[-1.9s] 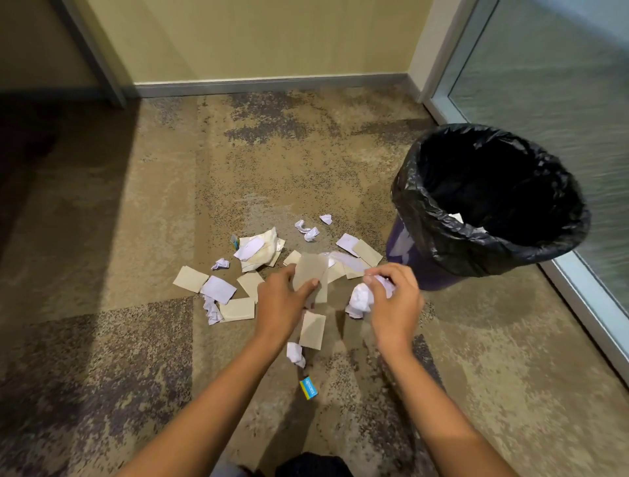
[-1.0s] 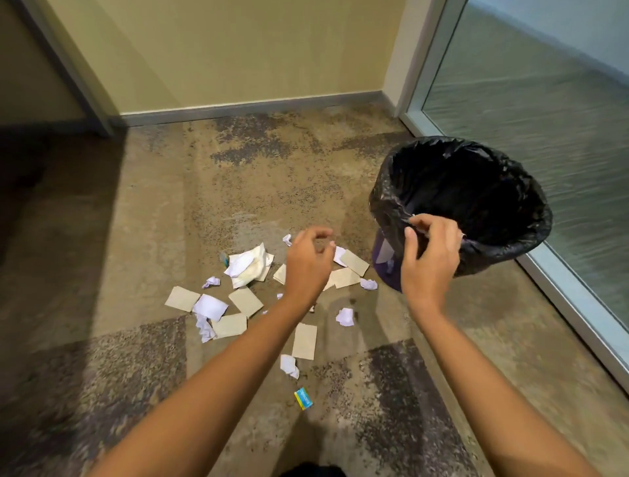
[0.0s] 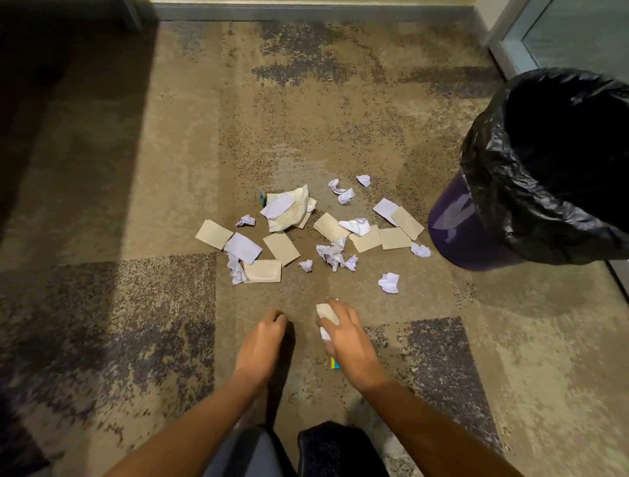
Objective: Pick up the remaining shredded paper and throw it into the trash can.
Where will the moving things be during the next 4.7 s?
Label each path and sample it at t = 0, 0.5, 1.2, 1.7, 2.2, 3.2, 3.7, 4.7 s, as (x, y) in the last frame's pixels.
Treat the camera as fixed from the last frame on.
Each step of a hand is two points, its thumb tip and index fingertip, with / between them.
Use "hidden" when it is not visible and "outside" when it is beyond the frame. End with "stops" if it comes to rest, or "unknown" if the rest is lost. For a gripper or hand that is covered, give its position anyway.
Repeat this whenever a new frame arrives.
cardboard piece with white paper scrap: (327, 317) (341, 339) (340, 341) (343, 337) (388, 289) hidden hidden hidden
small blue and yellow box: (334, 363) (335, 372) (337, 384) (350, 367) (407, 314) hidden hidden hidden
crumpled white paper strip: (236, 269) (234, 263) (229, 266) (232, 273) (263, 282) hidden hidden hidden
bunch of cardboard pieces and white slip: (242, 248) (242, 248) (242, 248) (242, 248) (242, 248) (242, 248) (242, 248) (261, 258)
wad of crumpled white paper: (334, 255) (334, 255) (334, 255) (334, 255) (334, 255) (334, 255) (334, 255) (329, 276)
left hand: (280, 331)/(283, 327) (245, 289)/(247, 274) (224, 295)/(238, 271) (229, 311)/(237, 283) (275, 292)/(267, 270) (437, 180)/(444, 182) (275, 283)/(247, 234) (251, 279)/(270, 252)
right hand: (330, 341)/(319, 323) (322, 364)/(320, 340) (324, 393)/(326, 361) (346, 369)/(343, 358) (394, 307)/(391, 301) (543, 197)/(534, 184) (357, 256)/(375, 227) (330, 281)/(322, 273)

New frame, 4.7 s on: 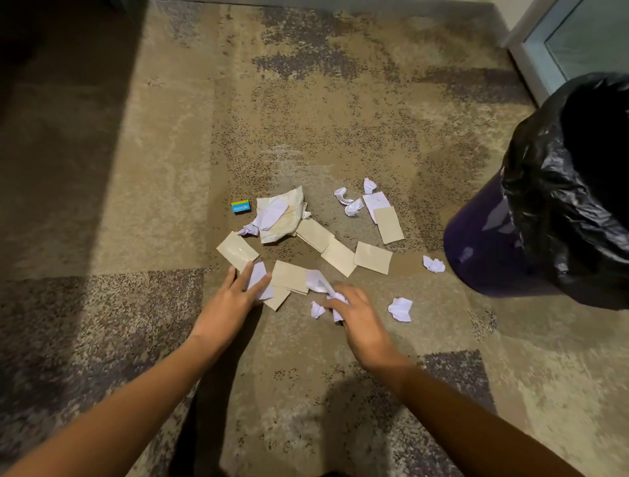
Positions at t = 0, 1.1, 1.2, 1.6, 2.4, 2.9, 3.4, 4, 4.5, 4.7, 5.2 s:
bunch of cardboard pieces and white slip: (255, 275) (251, 271) (251, 271) (240, 252) (235, 273) (247, 264) (244, 266) (596, 138) hidden hidden hidden
wad of crumpled white paper: (336, 305) (347, 318) (346, 321) (381, 321) (390, 357) (391, 361) (405, 359) outside hidden hidden hidden
left hand: (244, 302)/(267, 270) (269, 293)/(266, 256) (266, 291)/(265, 258) (264, 287)/(250, 261) (239, 288)/(223, 290) (236, 276)/(233, 262) (240, 279)/(228, 276) (602, 165)/(577, 153) outside (619, 181)/outside (344, 352)/(399, 359)
right hand: (335, 307)/(326, 297) (336, 337)/(329, 315) (344, 340)/(331, 320) (375, 329)/(363, 322) (377, 363)/(378, 346) (383, 364)/(379, 355) (393, 358)/(392, 353) outside outside outside outside

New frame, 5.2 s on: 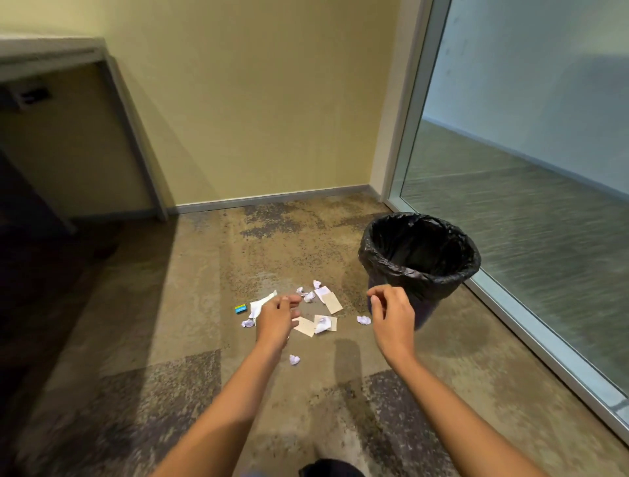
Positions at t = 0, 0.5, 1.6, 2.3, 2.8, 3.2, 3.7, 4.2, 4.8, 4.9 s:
large crumpled paper bundle: (262, 305) (262, 305) (266, 302) (254, 299) (254, 306) (264, 298) (370, 218) hidden hidden hidden
small blue and yellow box: (241, 309) (241, 309) (241, 309) hidden hidden (270, 325) (382, 243) hidden hidden hidden
bunch of cardboard and white paper: hidden hidden hidden (336, 333) (339, 381) (336, 376) stops
left hand: (279, 301)/(296, 302) (232, 324)/(249, 324) (276, 320)/(268, 295) (243, 318)/(248, 312) (251, 320)/(250, 321) (268, 309)/(268, 315) (370, 230)/(371, 230) (360, 236)/(361, 238) (276, 352)/(253, 325) (279, 357)/(255, 322)
right hand: (375, 299)/(367, 296) (321, 304)/(314, 300) (284, 306)/(286, 287) (314, 340)/(321, 328) (327, 336)/(335, 345) (335, 305)/(341, 310) (405, 240)/(414, 239) (406, 266)/(401, 255) (309, 382)/(333, 360) (306, 385)/(328, 360)

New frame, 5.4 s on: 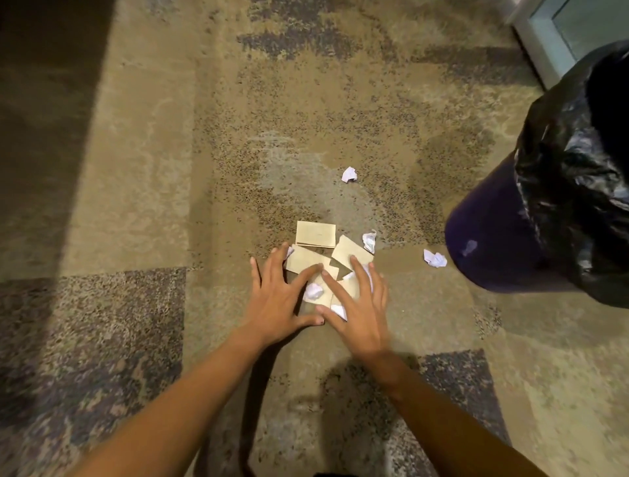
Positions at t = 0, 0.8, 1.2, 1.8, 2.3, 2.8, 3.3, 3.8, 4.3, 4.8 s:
bunch of beige cardboard and paper scraps: (316, 234) (310, 229) (316, 229) (322, 232) (321, 229) (345, 230) (376, 207) (383, 223) (348, 206) (315, 195)
bunch of cardboard and white paper: (349, 287) (348, 280) (348, 280) (348, 280) (348, 281) (355, 284) (350, 284) (347, 282) (345, 279) (377, 254)
left hand: (328, 314)/(316, 263) (325, 270)/(317, 260) (333, 258)/(338, 243) (326, 258)/(324, 246) (328, 263)/(324, 249) (355, 245)/(343, 229) (368, 224)/(380, 207) (365, 257)/(380, 232) (336, 235)/(337, 225) (325, 238)/(311, 239)
right hand: (321, 302)/(327, 272) (351, 293)/(348, 286) (354, 295)/(349, 286) (352, 295)/(349, 284) (352, 295)/(349, 285) (355, 297)/(349, 284) (353, 296)/(348, 284) (352, 299)/(350, 286) (354, 298)/(348, 285) (391, 265)/(385, 253)

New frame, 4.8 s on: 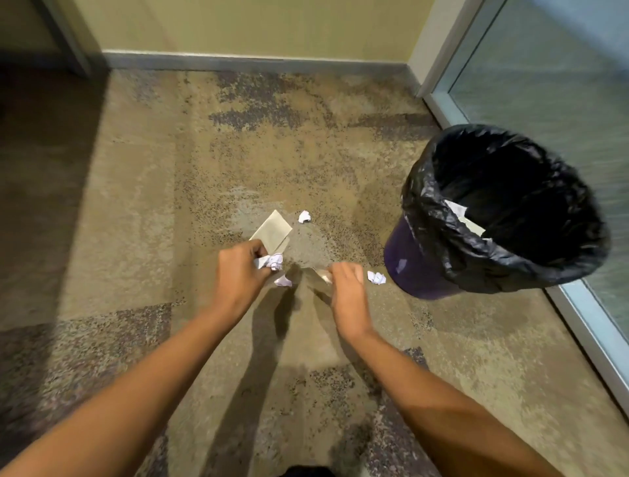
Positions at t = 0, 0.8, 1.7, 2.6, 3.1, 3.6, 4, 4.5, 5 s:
bunch of beige cardboard and paper scraps: (272, 234) (461, 172) hidden hidden hidden hidden hidden hidden hidden
bunch of cardboard and white paper: (327, 276) (554, 189) hidden hidden hidden hidden hidden hidden hidden
small crumpled paper ball: (376, 278) (376, 278) (376, 278) (323, 242) (311, 220) (325, 283) (365, 285) (488, 213) hidden
small crumpled paper ball: (305, 216) (305, 216) (305, 216) (305, 216) (301, 216) (316, 278) (365, 292) (544, 230) hidden
small crumpled paper ball: (283, 281) (283, 281) (283, 281) (284, 280) (281, 283) (278, 288) (302, 296) (525, 203) hidden
left hand: (279, 264)/(269, 266) (558, 172)/(503, 160) (326, 374)/(332, 353) (280, 281)/(284, 273) (282, 286)/(282, 282) (274, 289)/(279, 287) (316, 297)/(310, 291) (514, 192)/(518, 212) (544, 155)/(538, 174)
right hand: (334, 282)/(327, 273) (584, 175)/(563, 180) (379, 317)/(366, 296) (315, 239)/(311, 231) (310, 229)/(295, 215) (321, 280)/(315, 280) (365, 291)/(361, 284) (544, 233)/(537, 214) (610, 209)/(593, 183)

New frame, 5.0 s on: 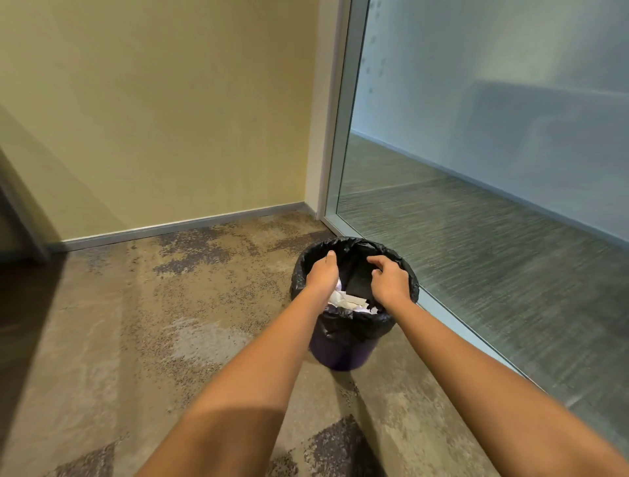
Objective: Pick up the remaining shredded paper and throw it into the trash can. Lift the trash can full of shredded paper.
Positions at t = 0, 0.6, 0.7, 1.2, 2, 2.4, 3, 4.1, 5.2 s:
left hand: (329, 255)/(340, 263) (276, 315)/(297, 331) (264, 324)/(288, 342) (255, 296)/(283, 316) (304, 265)/(321, 277) (303, 267)/(317, 276) (304, 237)/(322, 248) (316, 102)/(340, 107) (305, 278)/(297, 289)
right hand: (378, 272)/(370, 261) (367, 309)/(356, 309) (373, 315)/(360, 316) (352, 302)/(338, 303) (358, 269)/(351, 270) (366, 265)/(359, 266) (384, 227)/(377, 229) (444, 96)/(435, 98) (405, 282)/(414, 284)

